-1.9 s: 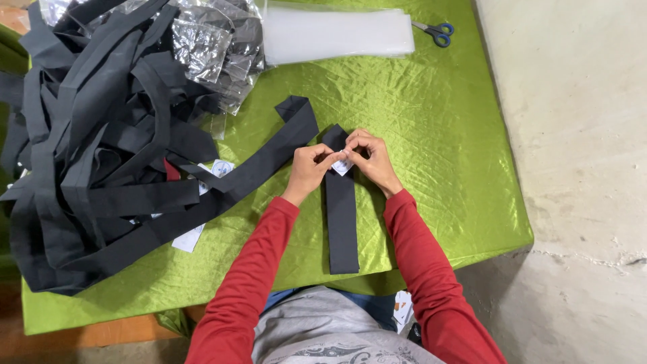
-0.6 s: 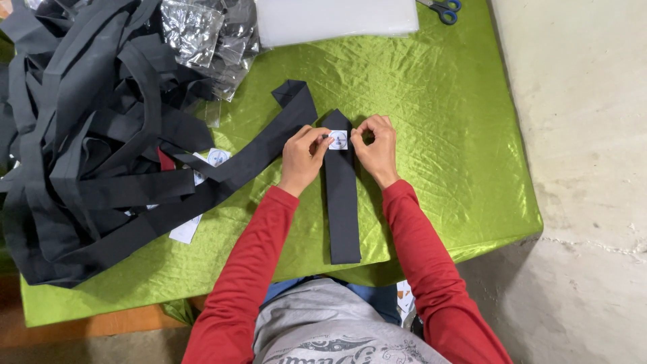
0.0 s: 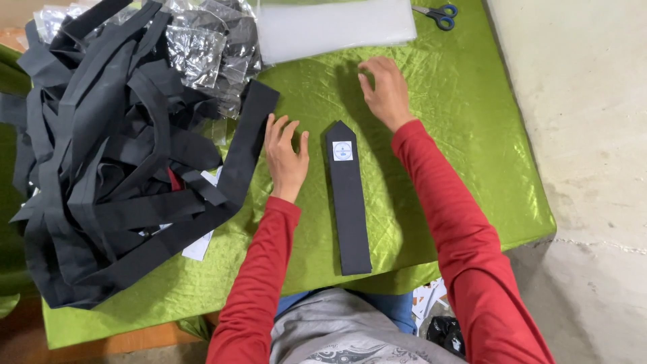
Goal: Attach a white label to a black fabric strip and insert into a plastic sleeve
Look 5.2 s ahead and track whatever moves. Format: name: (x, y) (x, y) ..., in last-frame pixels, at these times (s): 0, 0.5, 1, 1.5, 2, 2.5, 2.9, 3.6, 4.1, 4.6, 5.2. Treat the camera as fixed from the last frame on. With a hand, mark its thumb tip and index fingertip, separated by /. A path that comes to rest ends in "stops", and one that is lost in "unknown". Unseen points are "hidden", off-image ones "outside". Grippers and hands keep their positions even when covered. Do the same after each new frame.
small white square label: (343, 151) (343, 151) (343, 151) (343, 151) (343, 151) (343, 151) (343, 151) (343, 151) (343, 151) (344, 174) (342, 178)
folded black fabric strip with pointed tip: (348, 198) (348, 198) (348, 198) (348, 198) (348, 198) (348, 198) (348, 198) (348, 198) (348, 198) (347, 228) (345, 228)
clear plastic sleeve: hidden (339, 32) (328, 55) (321, 102) (316, 104) (319, 106) (329, 105) (321, 88) (321, 80) (323, 76) (329, 78)
long unfolded black fabric strip: (237, 174) (236, 190) stops
left hand: (304, 133)/(298, 124) (319, 139)/(318, 131) (308, 131)/(309, 124) (325, 132)/(324, 116) (319, 128)/(312, 117) (341, 154)/(316, 115) (318, 138)/(307, 116) (315, 135)/(301, 113) (316, 134)/(311, 124) (319, 134)/(312, 120) (319, 133)/(310, 118)
right hand: (361, 76)/(360, 68) (348, 45)/(338, 44) (341, 20)/(342, 24) (338, 62)/(336, 52) (340, 145)/(345, 124) (347, 128)/(351, 130) (344, 125)/(349, 130) (338, 129)/(346, 133) (341, 167)/(357, 152) (340, 167)/(350, 139) (337, 168)/(351, 126)

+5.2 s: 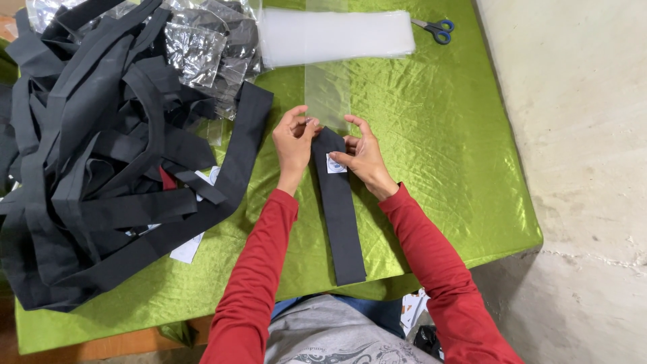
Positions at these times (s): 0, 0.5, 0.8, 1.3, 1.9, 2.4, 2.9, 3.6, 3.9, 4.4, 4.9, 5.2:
small white square label: (337, 163) (341, 157) (348, 145) (346, 149) (347, 146) (345, 145) (338, 145) (339, 142) (337, 142) (332, 146) (324, 128) (322, 130)
folded black fabric strip with pointed tip: (340, 206) (341, 202) (342, 191) (342, 193) (344, 191) (344, 190) (344, 193) (342, 189) (343, 191) (338, 191) (330, 173) (326, 174)
clear plastic sleeve: (328, 69) (331, 68) (327, 69) (318, 71) (316, 75) (320, 76) (322, 79) (328, 100) (333, 118) (327, 138) (324, 158) (323, 168)
left hand: (315, 122)/(307, 107) (320, 125)/(313, 106) (319, 132)/(315, 107) (319, 131)/(315, 105) (319, 132)/(314, 105) (319, 135)/(314, 104) (327, 132)/(310, 99) (327, 143)/(305, 108) (321, 169)/(305, 142) (320, 197)/(309, 173) (319, 221)/(310, 195) (316, 226)/(306, 202)
right hand: (332, 157)/(346, 117) (332, 153)/(353, 110) (344, 138)/(368, 106) (338, 143)/(364, 107) (341, 140)/(362, 105) (337, 139)/(348, 113) (332, 140)/(348, 112) (335, 266)/(346, 224) (337, 256)/(346, 227) (355, 254)/(349, 242) (353, 232)/(344, 226) (342, 239)/(339, 235)

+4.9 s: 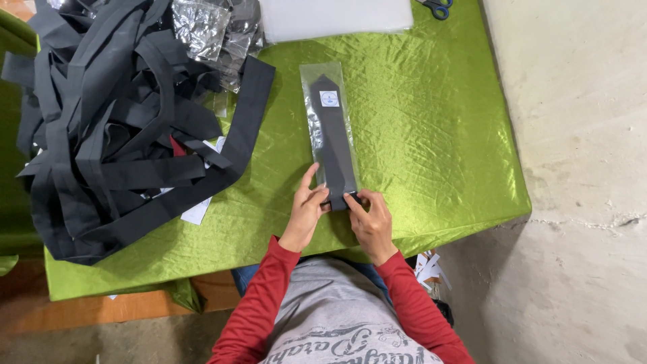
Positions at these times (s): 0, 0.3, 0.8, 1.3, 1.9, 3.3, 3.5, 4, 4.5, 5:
folded black fabric strip with pointed tip: (335, 144) (330, 145) (326, 148) (326, 148) (326, 148) (326, 148) (326, 148) (328, 153) (328, 163) (340, 169)
clear plastic sleeve: (329, 129) (327, 139) (325, 145) (325, 145) (325, 145) (325, 145) (325, 145) (327, 150) (327, 161) (338, 166)
left hand: (323, 193)/(314, 168) (320, 196)/(310, 174) (309, 200)/(295, 186) (336, 228)/(325, 203) (333, 229)/(330, 206) (333, 229)/(332, 208) (332, 230)/(332, 209) (325, 220)/(326, 209) (293, 215)/(294, 203) (317, 236)/(314, 222)
right hand: (357, 202)/(347, 196) (345, 209)/(343, 206) (334, 216)/(335, 212) (318, 198)/(309, 184) (310, 162)/(306, 132) (306, 135)/(299, 112) (311, 105)/(309, 83) (334, 99)/(334, 78) (359, 73)/(361, 63) (368, 121)/(368, 111)

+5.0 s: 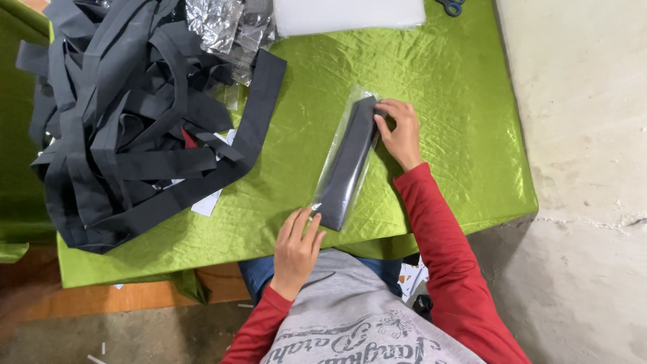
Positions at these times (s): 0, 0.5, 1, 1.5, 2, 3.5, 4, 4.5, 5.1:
small white square label: hidden hidden hidden hidden hidden (355, 157) (359, 129) (345, 124) (349, 121)
folded black fabric strip with pointed tip: (348, 163) (345, 157) (345, 157) (345, 157) (345, 157) (348, 160) (339, 168) (329, 166) (334, 162)
clear plastic sleeve: (347, 160) (344, 154) (344, 154) (344, 154) (344, 154) (348, 160) (337, 164) (330, 163) (333, 159)
left hand: (323, 230)/(320, 216) (341, 234)/(343, 216) (346, 243)/(342, 216) (346, 240)/(342, 215) (331, 231)/(339, 221) (303, 215)/(307, 208) (308, 228)/(301, 219) (295, 227)/(297, 212) (329, 244)/(328, 221)
right hand: (377, 116)/(376, 105) (340, 214)/(323, 199) (337, 158)/(325, 136) (370, 87)/(374, 66) (341, 156)/(333, 133) (382, 97)/(384, 93) (354, 91)/(358, 76) (368, 104)/(365, 95) (323, 209)/(309, 185)

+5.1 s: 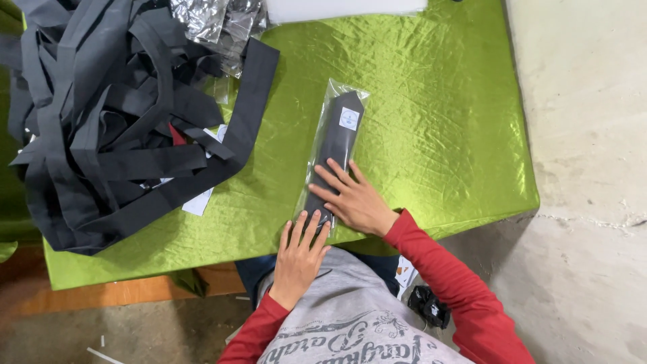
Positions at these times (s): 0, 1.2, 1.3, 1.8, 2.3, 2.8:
small white square label: (349, 118) (346, 120) (347, 118) (385, 138) hidden hidden
folded black fabric strip with pointed tip: (334, 162) (331, 163) (328, 162) (342, 162) (364, 162) (373, 157)
clear plastic sleeve: (333, 159) (331, 161) (328, 160) (342, 162) (366, 162) (374, 159)
left hand: (329, 246)/(328, 223) (313, 231)/(324, 225) (309, 228)/(321, 222) (282, 202)/(256, 184) (277, 211)/(269, 195) (285, 212)/(282, 200)
right hand: (323, 210)/(308, 186) (364, 129)/(353, 110) (359, 153)/(339, 133) (353, 163)/(351, 159) (382, 158)/(386, 142) (376, 181)/(373, 165)

